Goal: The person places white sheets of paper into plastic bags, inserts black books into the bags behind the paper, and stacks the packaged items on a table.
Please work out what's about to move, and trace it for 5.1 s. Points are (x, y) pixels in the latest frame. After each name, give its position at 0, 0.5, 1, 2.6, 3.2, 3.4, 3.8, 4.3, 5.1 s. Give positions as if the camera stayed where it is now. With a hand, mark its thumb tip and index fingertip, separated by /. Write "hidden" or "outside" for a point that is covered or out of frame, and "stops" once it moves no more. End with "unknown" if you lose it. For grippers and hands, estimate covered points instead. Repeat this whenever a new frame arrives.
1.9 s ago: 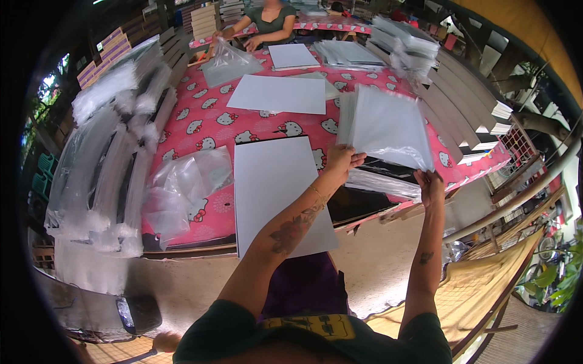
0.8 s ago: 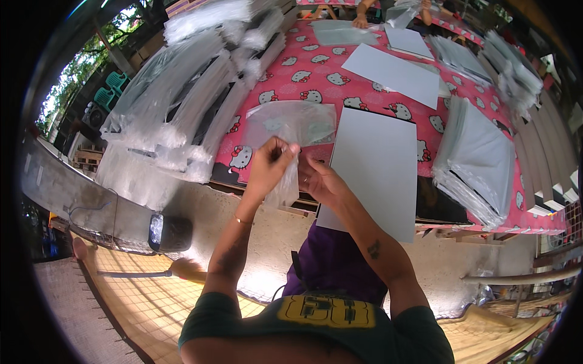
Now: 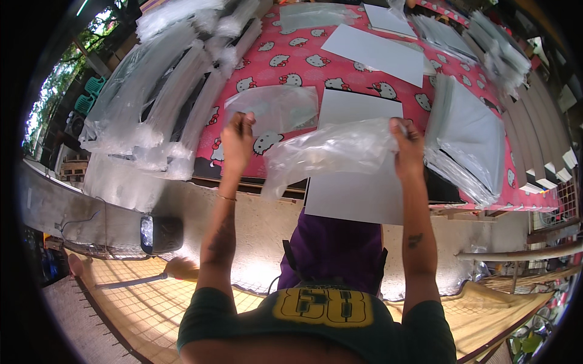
clear plastic bag: (332, 150) (359, 129) (362, 162) (375, 149) (358, 172) (387, 215) (342, 208) (353, 230) (354, 232)
white and black sheet: (357, 153) (357, 153) (357, 153) (357, 153) (357, 153) (357, 153) (357, 153) (357, 153) (353, 179)
left hand: (260, 118)/(257, 124) (332, 118)/(327, 120) (316, 144)/(316, 137) (318, 148)/(318, 121) (327, 139)/(331, 154) (337, 213)/(325, 205) (289, 195)/(307, 196) (303, 216)/(303, 203) (279, 211)/(277, 195)
right hand: (389, 124)/(387, 121) (414, 127)/(413, 126) (421, 151)/(413, 151) (430, 167)/(435, 163) (423, 210)/(412, 192) (457, 199)/(443, 193) (415, 240)/(405, 235) (406, 230)/(409, 222) (451, 235)/(449, 219)

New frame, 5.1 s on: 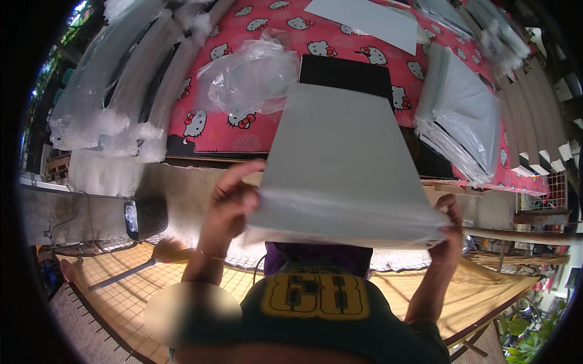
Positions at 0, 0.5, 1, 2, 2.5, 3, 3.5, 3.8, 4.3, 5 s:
clear plastic bag: (342, 218) (383, 30) (473, 47) (471, 112) (478, 121) stops
white and black sheet: (339, 155) (378, 31) (461, 42) (471, 112) (479, 121) stops
clear plastic bag: (253, 77) (253, 77) (253, 77) (253, 75) (305, 140) (320, 97) (361, 100) (364, 93) (335, 98) (333, 126)
left hand: (254, 195)/(251, 176) (286, 80)/(292, 76) (391, 54)/(386, 43) (240, 48)/(236, 47) (301, 103)/(286, 100) (282, 47)/(273, 57) (250, 85)/(254, 88) (263, 99)/(272, 100) (277, 91)/(277, 93) (265, 102)/(278, 87)
right hand: (447, 218)/(445, 199) (412, 107)/(407, 104) (478, 122)/(471, 118) (495, 153)/(512, 155) (403, 114)/(402, 113) (399, 86)/(392, 86) (334, 106)/(342, 86) (304, 106)/(307, 103) (391, 91)/(376, 85) (442, 150)/(428, 143)

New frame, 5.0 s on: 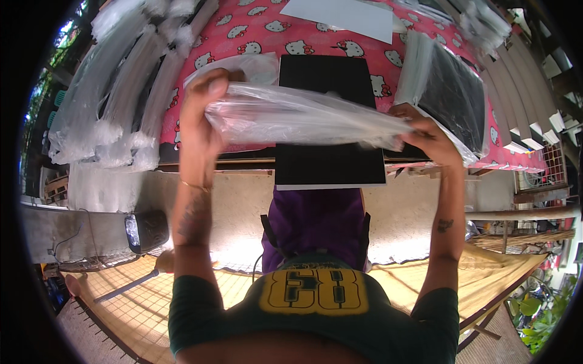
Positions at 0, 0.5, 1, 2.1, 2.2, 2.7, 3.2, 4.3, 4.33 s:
clear plastic bag: (305, 116) (366, 177) (311, 179) (309, 135) (317, 29) (337, 10) (454, 82) (450, 85) (450, 85)
white and black sheet: (328, 118) (328, 118) (328, 118) (323, 136) (329, 41) (344, 16) (454, 82) (450, 85) (450, 85)
clear plastic bag: hidden (225, 86) (225, 86) (225, 86) (225, 86) (225, 86) (223, 86) (361, 90) (367, 89)
clear plastic bag: hidden hidden hidden hidden hidden hidden hidden (183, 54) (164, 42)
left hand: (234, 99)/(247, 86) (303, 191)/(301, 194) (260, 172)/(273, 182) (161, 135)/(198, 100) (173, 56)/(198, 30) (278, 78)/(277, 81) (241, 93)/(240, 88) (127, 67)/(128, 67) (107, 64)/(111, 63)
right hand: (416, 125)/(402, 122) (419, 144)/(395, 144) (400, 199)/(384, 191) (485, 145)/(464, 107) (466, 77)/(450, 51) (392, 89)/(392, 84) (488, 129)/(488, 125) (435, 98)/(418, 90) (444, 96)/(427, 90)

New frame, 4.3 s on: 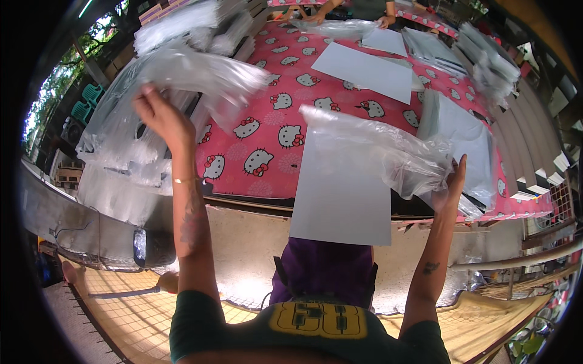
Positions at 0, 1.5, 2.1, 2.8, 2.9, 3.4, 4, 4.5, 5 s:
clear plastic bag: (387, 150) (340, 207) (377, 228) (314, 271) (332, 268) (336, 246) (341, 79) (366, 97) (468, 136)
white and black sheet: (343, 177) (343, 177) (343, 177) (343, 177) (343, 177) (343, 177) (341, 79) (366, 97) (468, 136)
clear plastic bag: (210, 80) (244, 111) stops
left hand: (155, 87)/(158, 87) (311, 197)/(318, 195) (313, 216)/(319, 205) (235, 266)/(269, 249) (262, 257)/(276, 244) (284, 231)/(284, 218) (265, 127)/(271, 117) (314, 130)/(317, 130) (427, 143)/(430, 142)
right hand: (455, 157)/(440, 151) (369, 217)/(361, 204) (425, 210)/(412, 204) (404, 288)/(386, 274) (394, 279)/(389, 267) (389, 243)/(393, 234) (407, 133)/(403, 130) (403, 139)/(403, 134) (489, 184)/(488, 181)

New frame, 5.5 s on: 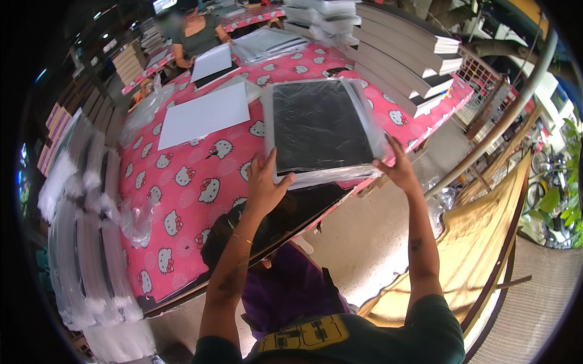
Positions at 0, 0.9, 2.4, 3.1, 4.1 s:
clear plastic bag: (317, 126) (317, 126) (317, 126) (316, 125) (284, 133)
white and black sheet: (317, 126) (317, 126) (317, 126) (316, 125) (284, 133)
stack of plastic-bagged sheets: (321, 135) (321, 135) (321, 135) (320, 132) (290, 138)
left hand: (287, 171)/(272, 150) (297, 174)/(283, 155) (296, 172)/(281, 156) (263, 121)/(271, 128) (246, 145)/(237, 137)
right hand: (378, 159)/(386, 140) (383, 146)/(381, 137) (379, 160)/(392, 149) (367, 105)/(369, 113) (339, 121)/(346, 117)

